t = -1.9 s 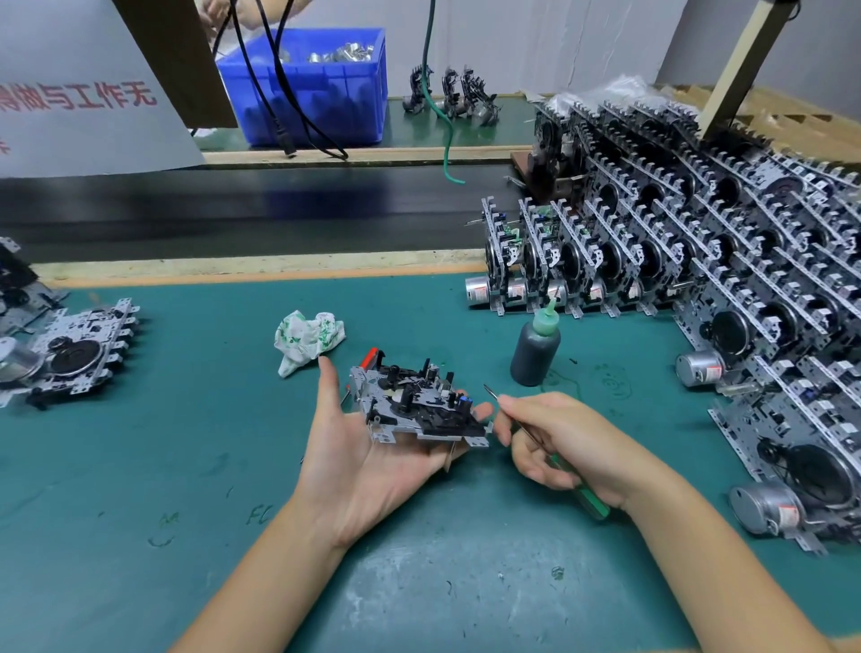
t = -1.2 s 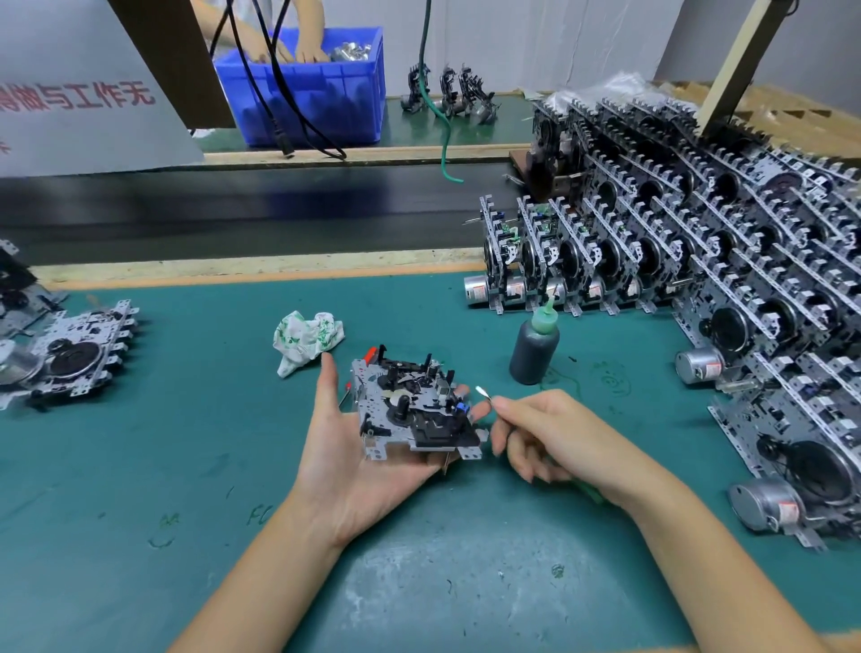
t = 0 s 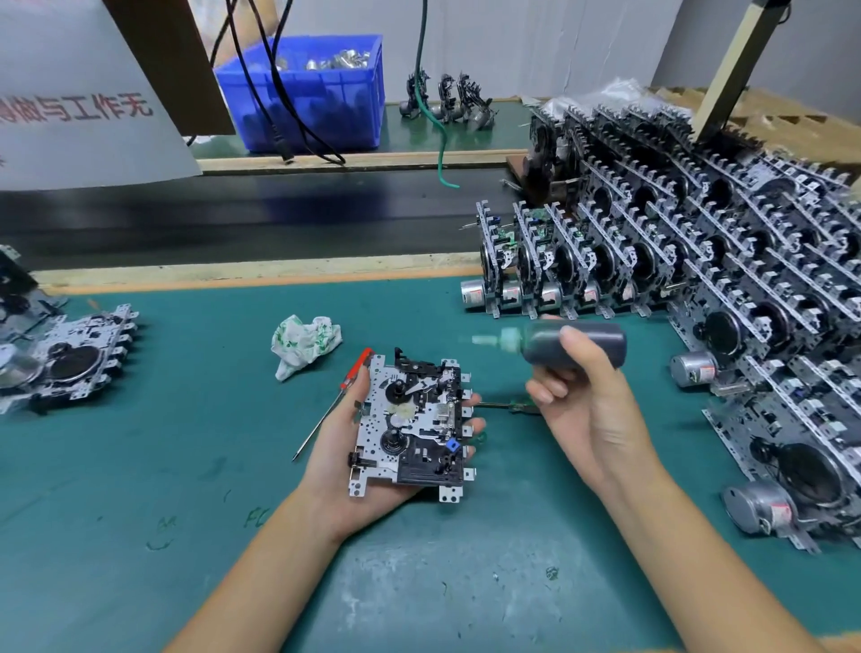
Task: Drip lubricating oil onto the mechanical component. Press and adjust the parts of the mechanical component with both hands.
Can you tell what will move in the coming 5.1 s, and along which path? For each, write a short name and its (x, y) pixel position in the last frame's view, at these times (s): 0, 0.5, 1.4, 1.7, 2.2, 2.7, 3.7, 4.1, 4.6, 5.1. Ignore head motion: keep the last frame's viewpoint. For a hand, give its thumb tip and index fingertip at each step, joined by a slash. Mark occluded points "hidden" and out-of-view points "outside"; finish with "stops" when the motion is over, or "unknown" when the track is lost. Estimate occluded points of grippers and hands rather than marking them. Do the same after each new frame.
metal cassette mechanism: (412, 424) (413, 426) (412, 425) (412, 423) (415, 425) (439, 480) (464, 457) (463, 453) (462, 465) (466, 466)
dark oil bottle with green cap: (565, 343) (552, 358) (546, 360) (558, 339) (517, 360) stops
left hand: (375, 362)/(454, 387) (379, 362)/(454, 386) (375, 363)/(452, 385) (374, 362)/(453, 387) (374, 357)/(457, 387) (440, 378)/(487, 441) (461, 513)/(376, 530) (458, 513)/(374, 525) (451, 555)/(372, 531) (440, 537)/(360, 534)
right hand: (551, 332)/(555, 336) (551, 329)/(545, 361) (543, 333)/(537, 364) (565, 327)/(538, 327) (493, 376)/(518, 344) (486, 516)/(490, 432) (498, 529)/(553, 505) (497, 538)/(554, 516) (489, 527)/(557, 516) (497, 538)/(565, 528)

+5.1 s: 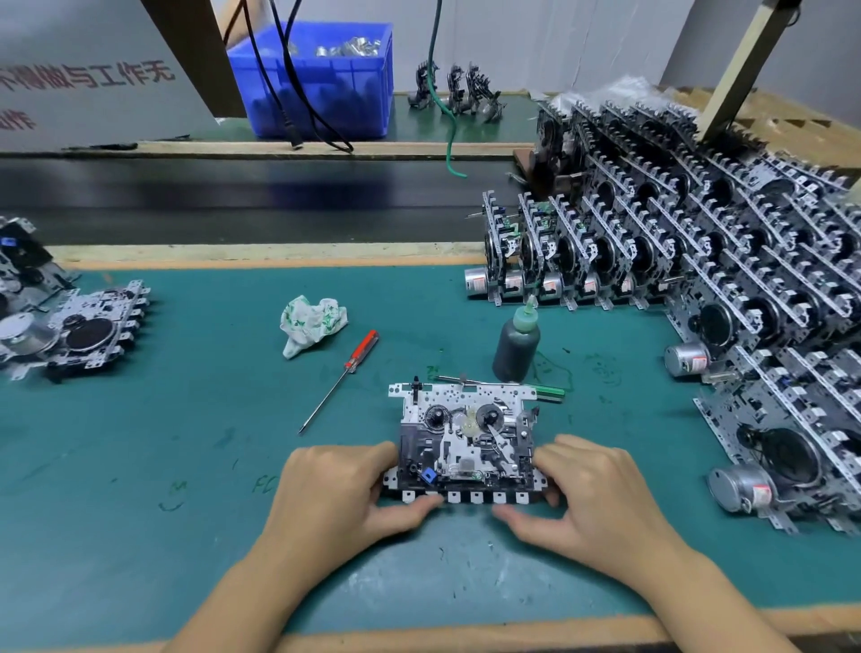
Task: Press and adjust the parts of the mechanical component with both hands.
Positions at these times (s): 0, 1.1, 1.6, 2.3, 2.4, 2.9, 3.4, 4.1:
metal cassette mechanism: (465, 440) (467, 443) (468, 441) (468, 448) (467, 447) (439, 453) (456, 452) (456, 449)
left hand: (439, 504)/(363, 500) (434, 498)/(365, 509) (459, 500)/(380, 508) (468, 528)/(384, 500) (465, 513)/(376, 505) (378, 376)/(329, 468) (482, 435)/(489, 416) (481, 424)/(494, 389)
right hand: (493, 507)/(557, 501) (492, 517)/(556, 496) (490, 507)/(551, 494) (500, 502)/(560, 506) (504, 497)/(563, 507) (494, 405)/(528, 506) (461, 474)/(464, 430) (457, 471)/(474, 431)

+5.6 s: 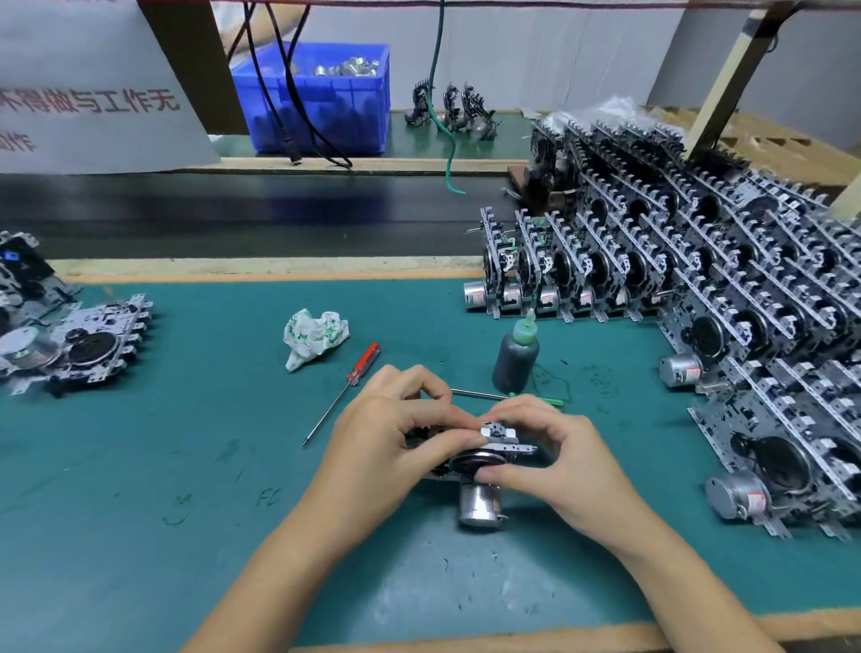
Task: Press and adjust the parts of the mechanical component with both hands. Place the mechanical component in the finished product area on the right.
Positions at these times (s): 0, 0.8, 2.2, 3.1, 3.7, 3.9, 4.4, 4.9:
metal cassette mechanism: (461, 455) (466, 458) (641, 345) (652, 360) (660, 339) stops
metal cassette mechanism: (79, 342) (79, 342) (79, 342) (79, 342) (79, 342) (79, 342) (82, 338) (143, 320)
left hand: (484, 431)/(495, 389) (492, 440)/(495, 404) (642, 320)/(664, 281) (664, 373)/(673, 270) (448, 396)/(433, 383) (268, 367)/(252, 327) (51, 343)/(31, 337) (116, 323)/(120, 306)
right hand: (468, 479)/(471, 433) (503, 471)/(513, 458) (659, 298)/(697, 329) (679, 287)/(689, 289) (427, 351)/(454, 362) (271, 345)/(287, 342) (132, 357)/(137, 359) (201, 330)/(205, 333)

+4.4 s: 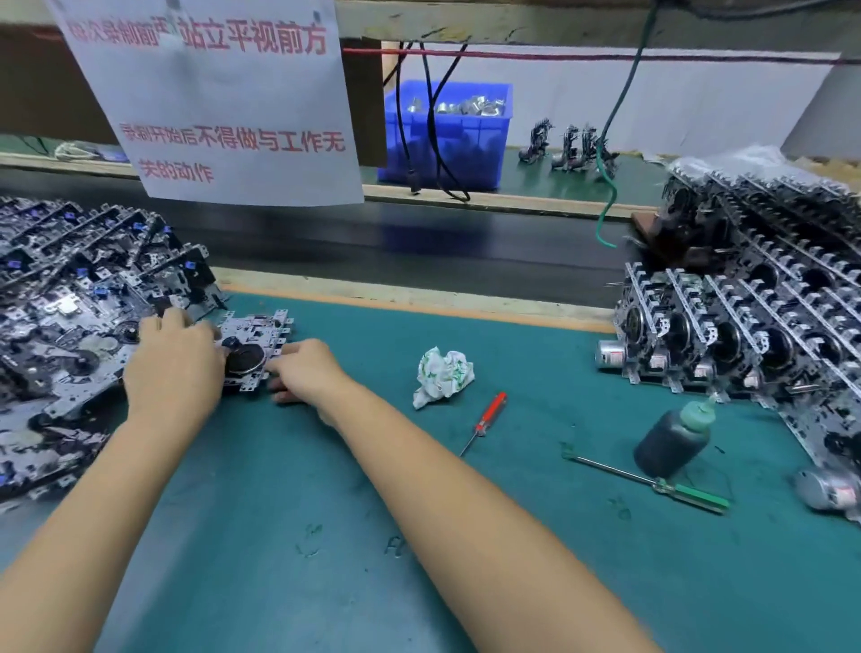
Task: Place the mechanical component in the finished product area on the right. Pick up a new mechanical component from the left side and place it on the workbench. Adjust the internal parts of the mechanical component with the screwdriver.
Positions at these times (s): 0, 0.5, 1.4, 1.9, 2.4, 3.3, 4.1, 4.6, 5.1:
metal cassette mechanism: (242, 350) (318, 351) (683, 559) (664, 575) (679, 585) (658, 599) (711, 629) (598, 577) (614, 644)
green-handled screwdriver: (652, 482) (652, 482) (652, 482) (652, 482) (652, 482) (652, 482) (652, 482) (618, 476) (666, 534)
left hand: (213, 349)/(198, 341) (282, 345)/(287, 330) (616, 648)/(591, 439) outside/(596, 456) outside/(609, 458) outside/(610, 473) (567, 474)/(650, 539) (530, 460)/(608, 507) (533, 512)/(636, 572)
right hand: (275, 372)/(274, 372) (351, 361)/(356, 365) (729, 520)/(756, 587) (716, 532)/(701, 570) (725, 529)/(696, 554) outside/(619, 499) outside/(570, 614) (606, 477)/(610, 443) (662, 534)/(678, 557)

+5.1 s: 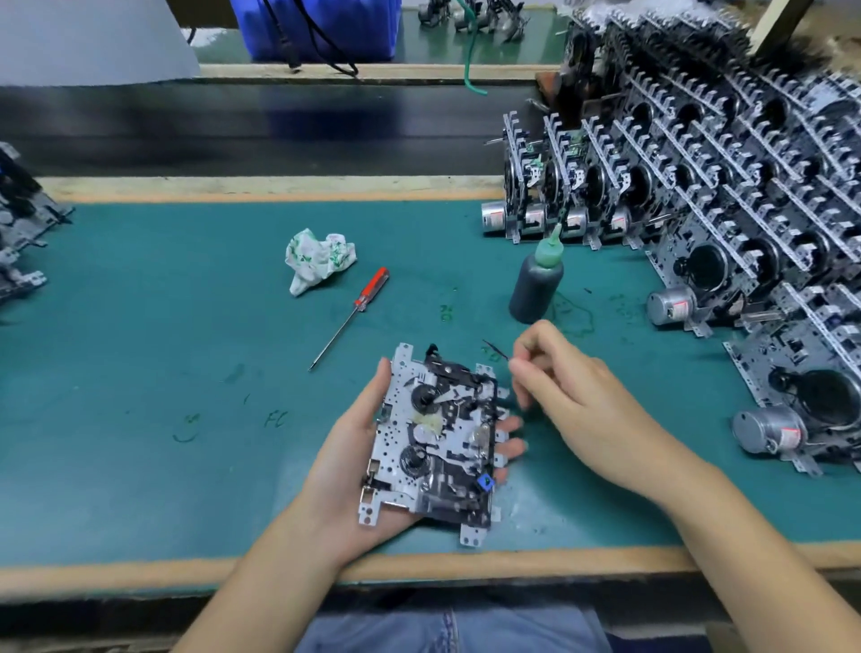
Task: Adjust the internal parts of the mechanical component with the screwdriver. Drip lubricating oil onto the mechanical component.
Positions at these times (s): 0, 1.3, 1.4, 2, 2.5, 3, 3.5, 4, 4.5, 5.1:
green-handled screwdriver: (503, 354) (555, 506) (564, 516) (568, 523) (578, 531) (588, 511) (544, 406) stops
dark oil bottle with green cap: (537, 283) (537, 283) (537, 283) (537, 283) (537, 283) (537, 283) (537, 283) (534, 285) (615, 359) (593, 377)
left hand: (396, 363)/(489, 396) (405, 369)/(490, 405) (406, 367)/(490, 403) (407, 367)/(490, 400) (412, 367)/(491, 403) (365, 356)/(486, 403) (374, 369)/(489, 405) (387, 375)/(485, 404) stops
right hand: (509, 360)/(521, 375) (491, 460)/(512, 532) (487, 460)/(523, 532) (488, 456)/(551, 530) (494, 459)/(564, 509) (531, 423)/(547, 466) (531, 356)/(533, 353) (517, 299)/(544, 280) (650, 317)/(595, 346) (607, 332)/(584, 382)

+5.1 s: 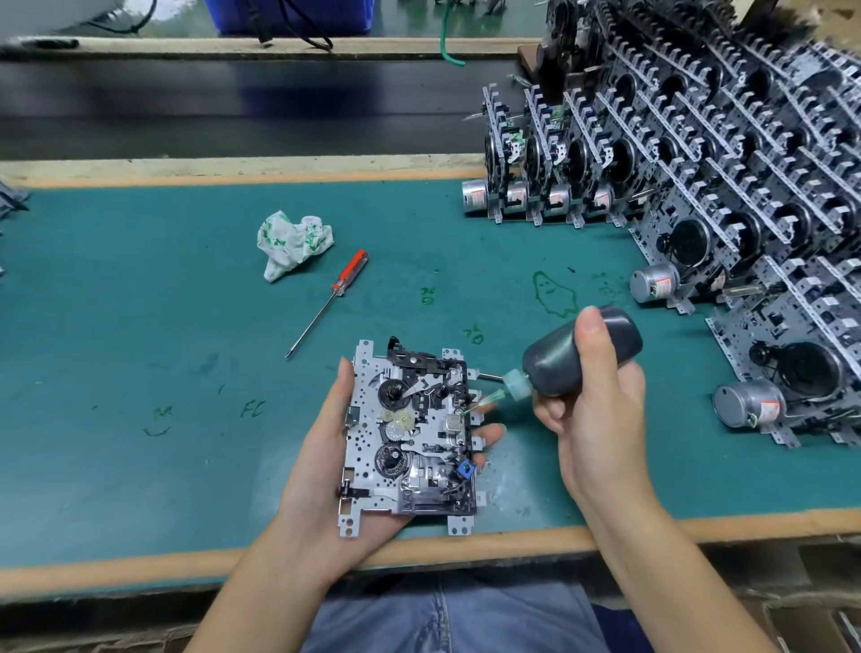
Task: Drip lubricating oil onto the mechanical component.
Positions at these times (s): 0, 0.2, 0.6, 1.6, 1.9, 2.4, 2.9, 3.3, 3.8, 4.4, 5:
metal cassette mechanism: (410, 436) (411, 435) (411, 435) (407, 434) (403, 434) (402, 394) (388, 382) (388, 382) (388, 382) (389, 382) (415, 411)
dark oil bottle with green cap: (573, 354) (572, 354) (571, 353) (591, 302) (571, 324) (501, 270) (477, 263) (477, 264) (473, 268) (584, 291) (589, 311)
crumpled green-stained tissue: (293, 242) (293, 242) (293, 242) (293, 242) (293, 242) (293, 242) (306, 238) (389, 236) (384, 248) (281, 247) (281, 247)
left hand: (361, 361)/(463, 386) (362, 360)/(464, 385) (363, 360)/(463, 385) (357, 366)/(459, 385) (353, 367)/(457, 380) (359, 287)/(406, 337) (294, 231)/(285, 258) (361, 254)/(382, 260) (364, 256)/(366, 250) (391, 347)/(390, 411) (388, 463)/(450, 380)
right hand: (586, 308)/(564, 360) (588, 312)/(565, 357) (581, 309)/(560, 356) (599, 284)/(572, 278) (560, 298)/(556, 301) (496, 241)/(483, 256) (471, 241)/(472, 255) (466, 246)/(479, 256) (460, 253)/(486, 266) (595, 259)/(563, 272) (611, 273)/(563, 292)

